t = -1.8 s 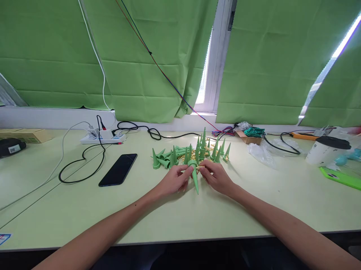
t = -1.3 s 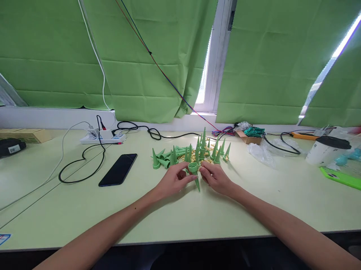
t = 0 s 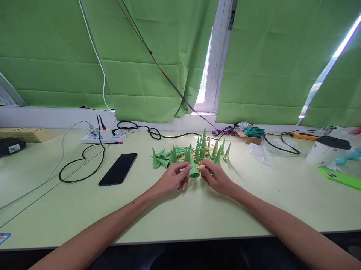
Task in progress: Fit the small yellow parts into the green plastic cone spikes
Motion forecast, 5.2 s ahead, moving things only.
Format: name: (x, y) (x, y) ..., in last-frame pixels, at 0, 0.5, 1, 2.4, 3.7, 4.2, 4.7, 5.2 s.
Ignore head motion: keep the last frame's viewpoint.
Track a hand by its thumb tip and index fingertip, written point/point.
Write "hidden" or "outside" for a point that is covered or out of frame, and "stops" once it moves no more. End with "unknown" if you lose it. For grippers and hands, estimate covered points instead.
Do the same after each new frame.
left hand: (193, 166)/(192, 175) (195, 171)/(192, 175) (195, 174)/(194, 178) (197, 175)/(192, 170) (194, 167)/(192, 178) (196, 172)/(194, 176) (195, 174)/(196, 176) (192, 164)/(189, 175)

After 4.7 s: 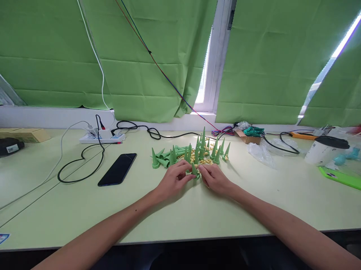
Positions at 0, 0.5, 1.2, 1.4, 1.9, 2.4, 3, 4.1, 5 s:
left hand: (195, 174)/(195, 176) (192, 164)/(189, 175) (196, 171)/(190, 179) (196, 173)/(189, 178) (198, 178)/(191, 175) (197, 179)/(194, 175) (189, 177)/(196, 174) (195, 170)/(191, 179) (193, 173)/(195, 171)

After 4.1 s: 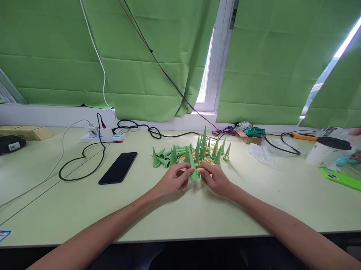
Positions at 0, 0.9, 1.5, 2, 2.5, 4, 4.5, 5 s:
left hand: (195, 169)/(191, 178) (194, 173)/(196, 171) (194, 165)/(194, 183) (195, 169)/(192, 180) (198, 174)/(195, 168) (193, 163)/(188, 182) (195, 167)/(191, 180) (200, 175)/(192, 176)

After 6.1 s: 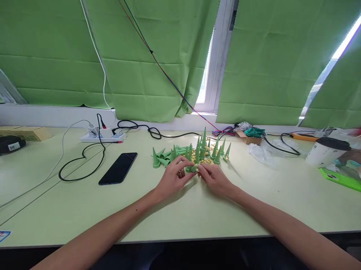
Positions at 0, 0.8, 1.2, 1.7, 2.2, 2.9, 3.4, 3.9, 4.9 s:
green plastic cone spike: (191, 170) (197, 173) (197, 176) (193, 172) (195, 173) (197, 171) (196, 174) (195, 170) (199, 167)
left hand: (195, 172)/(195, 168) (195, 165)/(192, 181) (195, 169)/(190, 179) (197, 175)/(193, 167) (194, 176)/(198, 170) (195, 167)/(192, 176) (195, 166)/(191, 183) (198, 175)/(194, 180) (194, 168)/(191, 177)

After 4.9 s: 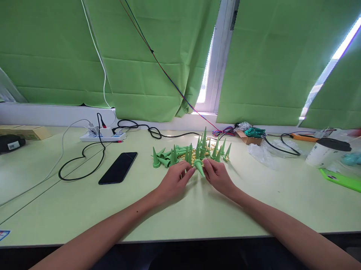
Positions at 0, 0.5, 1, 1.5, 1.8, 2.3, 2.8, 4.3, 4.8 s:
green plastic cone spike: (199, 167) (196, 176) (197, 173) (198, 176) (196, 176) (198, 172) (196, 172) (199, 166) (197, 175)
left hand: (194, 168)/(191, 177) (198, 173)/(196, 179) (201, 180)/(194, 180) (197, 177)/(199, 178) (195, 177)/(196, 174) (193, 166)/(191, 181) (198, 173)/(192, 182) (196, 167)/(195, 179) (197, 171)/(194, 180)
right hand: (203, 160)/(208, 174) (200, 166)/(203, 177) (202, 165)/(208, 181) (200, 165)/(209, 182) (200, 165)/(208, 181) (202, 165)/(209, 177) (200, 168)/(208, 178) (204, 160)/(208, 174) (201, 165)/(208, 177)

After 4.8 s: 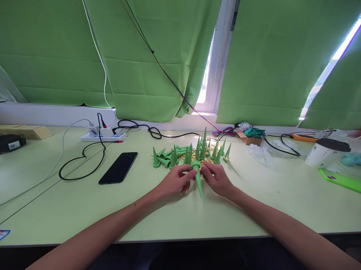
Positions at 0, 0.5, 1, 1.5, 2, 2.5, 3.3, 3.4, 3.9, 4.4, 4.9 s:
left hand: (197, 171)/(194, 180) (200, 181)/(197, 174) (200, 178)/(196, 174) (197, 167)/(196, 181) (196, 168)/(193, 181) (199, 176)/(192, 179) (196, 175)/(200, 171) (196, 175)/(201, 171) (196, 175)/(198, 178) (199, 177)/(197, 180) (198, 173)/(193, 173)

